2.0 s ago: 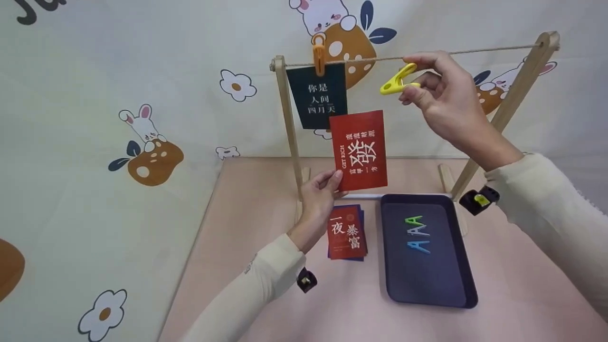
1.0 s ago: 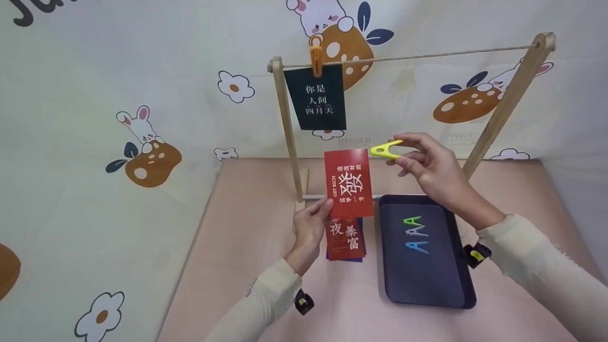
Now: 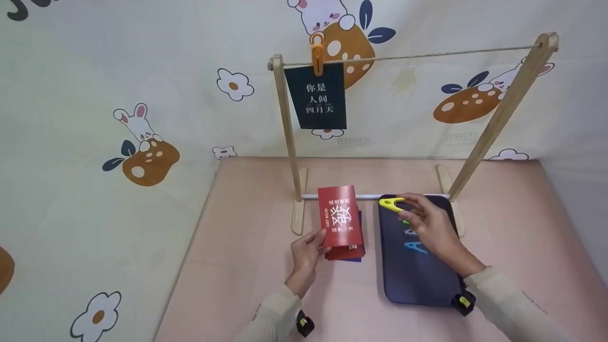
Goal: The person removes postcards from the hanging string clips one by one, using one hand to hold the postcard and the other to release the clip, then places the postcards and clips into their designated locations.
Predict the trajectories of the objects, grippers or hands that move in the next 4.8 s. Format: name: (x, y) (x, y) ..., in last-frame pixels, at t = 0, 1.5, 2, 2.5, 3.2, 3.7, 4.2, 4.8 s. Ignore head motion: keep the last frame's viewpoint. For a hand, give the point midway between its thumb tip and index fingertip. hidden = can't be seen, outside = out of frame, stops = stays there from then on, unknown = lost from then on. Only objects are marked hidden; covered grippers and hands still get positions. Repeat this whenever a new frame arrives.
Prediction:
red GET RICH postcard: (340, 217) (342, 235) stops
yellow clip: (392, 204) (417, 255) stops
left hand: (321, 230) (322, 247) (321, 248) (322, 251) (322, 255) (320, 243) (312, 218) (307, 178)
right hand: (397, 207) (421, 256) (423, 257) (423, 258) (421, 260) (419, 248) (416, 228) (396, 185)

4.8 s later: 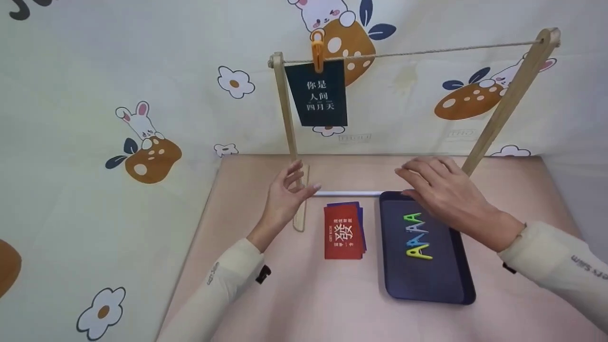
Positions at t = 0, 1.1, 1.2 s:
left hand: (308, 176) (312, 137) (312, 134)
right hand: (396, 182) (336, 88) (332, 77)

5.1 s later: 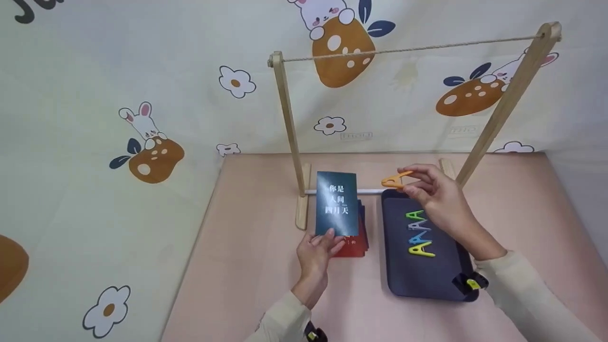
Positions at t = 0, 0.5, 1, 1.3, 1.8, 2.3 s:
dark green postcard: (336, 203) (335, 224) (339, 234) (337, 234) (343, 234) (342, 234)
orange clip: (396, 181) (414, 224) (422, 256) (424, 260) stops
left hand: (327, 233) (326, 248) (329, 258) (328, 258) (334, 263) (334, 265)
right hand: (400, 182) (416, 227) (424, 259) (425, 262) stops

